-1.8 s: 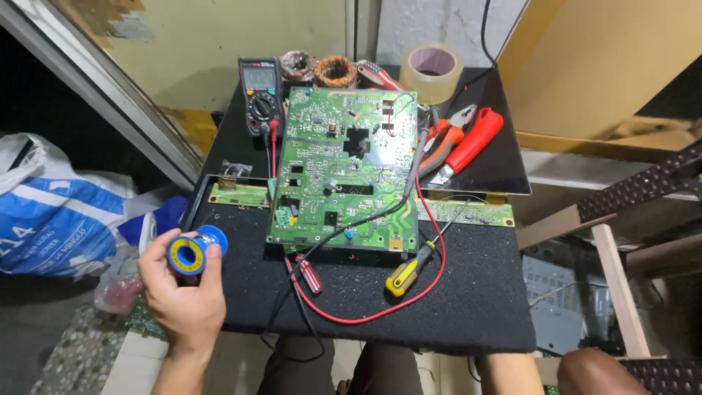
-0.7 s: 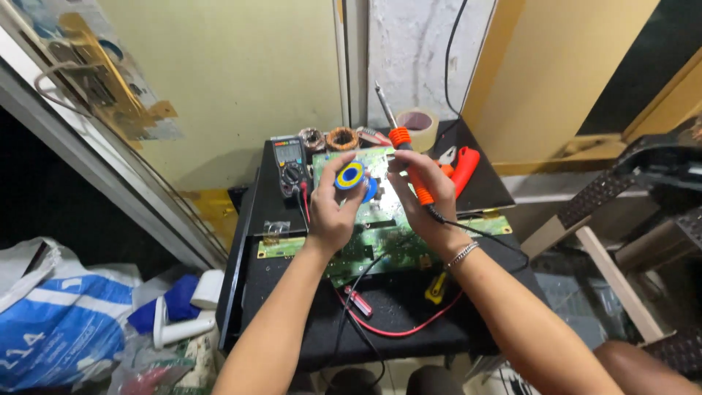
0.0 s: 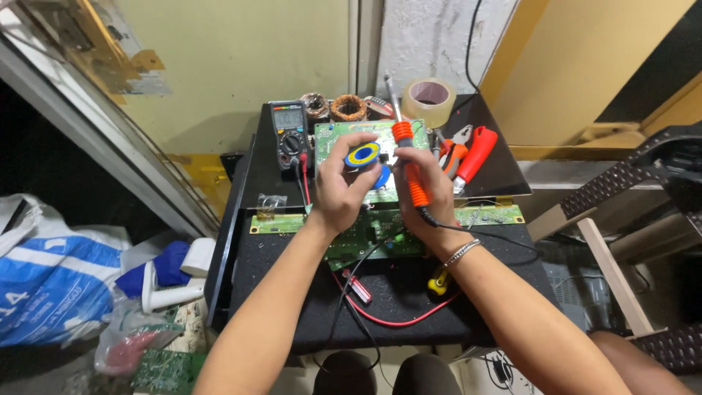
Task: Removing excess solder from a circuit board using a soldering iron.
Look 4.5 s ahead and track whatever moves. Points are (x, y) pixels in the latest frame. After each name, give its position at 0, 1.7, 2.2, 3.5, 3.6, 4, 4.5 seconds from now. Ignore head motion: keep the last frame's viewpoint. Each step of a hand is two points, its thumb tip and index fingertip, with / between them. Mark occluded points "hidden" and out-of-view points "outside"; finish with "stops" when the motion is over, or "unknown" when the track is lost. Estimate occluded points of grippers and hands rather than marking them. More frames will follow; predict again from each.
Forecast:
blue and yellow solder wire spool: (365, 160) (309, 163) (309, 163) (337, 175) stops
orange-handled soldering iron: (408, 156) (455, 140) (458, 145) (456, 170) stops
left hand: (374, 164)/(372, 135) (324, 152)/(323, 149) (327, 156)/(329, 146) (350, 168)/(351, 162) stops
right hand: (399, 165)/(397, 147) (453, 144)/(449, 129) (459, 139)/(448, 137) (461, 156)/(447, 159) stops

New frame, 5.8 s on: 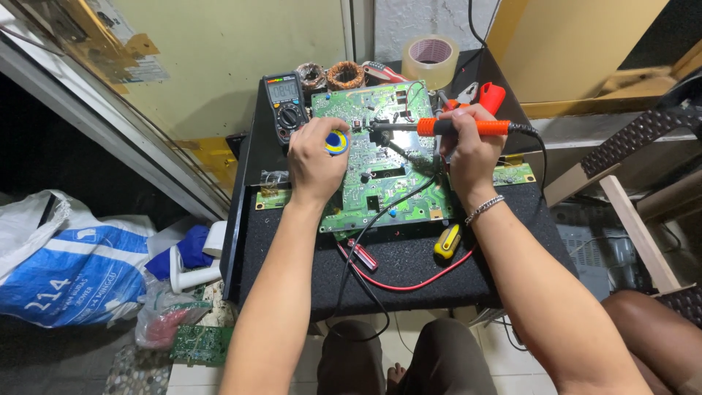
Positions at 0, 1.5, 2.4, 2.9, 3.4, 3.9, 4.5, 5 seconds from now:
blue and yellow solder wire spool: (336, 143) (336, 143) (341, 149) (343, 150) (351, 156) (350, 155) (346, 152) (346, 152)
left hand: (345, 137)/(346, 131) (350, 138)/(349, 133) (353, 145)/(354, 140) (355, 146)/(358, 142) (362, 154)/(365, 150) (362, 153)/(365, 149) stops

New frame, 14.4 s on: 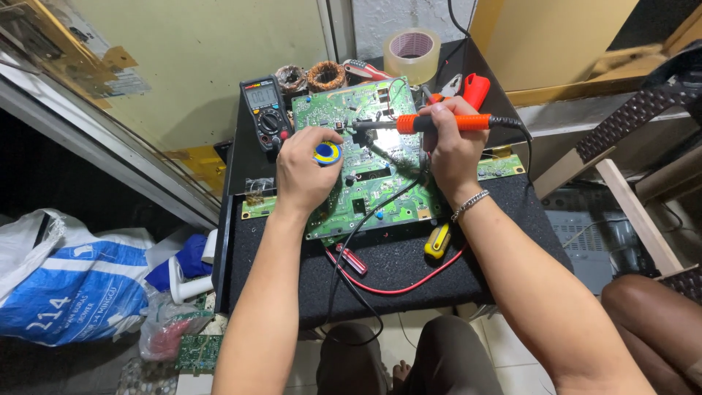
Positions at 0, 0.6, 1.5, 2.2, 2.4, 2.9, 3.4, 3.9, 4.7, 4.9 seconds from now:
blue and yellow solder wire spool: (326, 153) (313, 145) (329, 174) (329, 174) (329, 174) (329, 174) (329, 174) (324, 164) (331, 164) (330, 162)
orange-handled soldering iron: (430, 123) (437, 119) (462, 107) (479, 101) (480, 100) (478, 98) (479, 100) (456, 109) (436, 117) (434, 117)
left hand: (337, 153)/(341, 143) (332, 138)/(329, 134) (335, 105)/(331, 115) (345, 109)/(329, 99) (345, 111)/(326, 102) (344, 116)/(330, 107) (333, 108)/(337, 106) (337, 154)/(333, 148) (343, 150)/(339, 153) (341, 151)/(337, 153)
right hand: (435, 104)/(421, 115) (444, 100)/(429, 108) (475, 90)/(454, 95) (495, 85)/(471, 89) (495, 83)/(473, 87) (495, 81)/(471, 87) (494, 81)/(470, 87) (466, 89)/(445, 98) (439, 100)/(425, 109) (439, 98)/(425, 108)

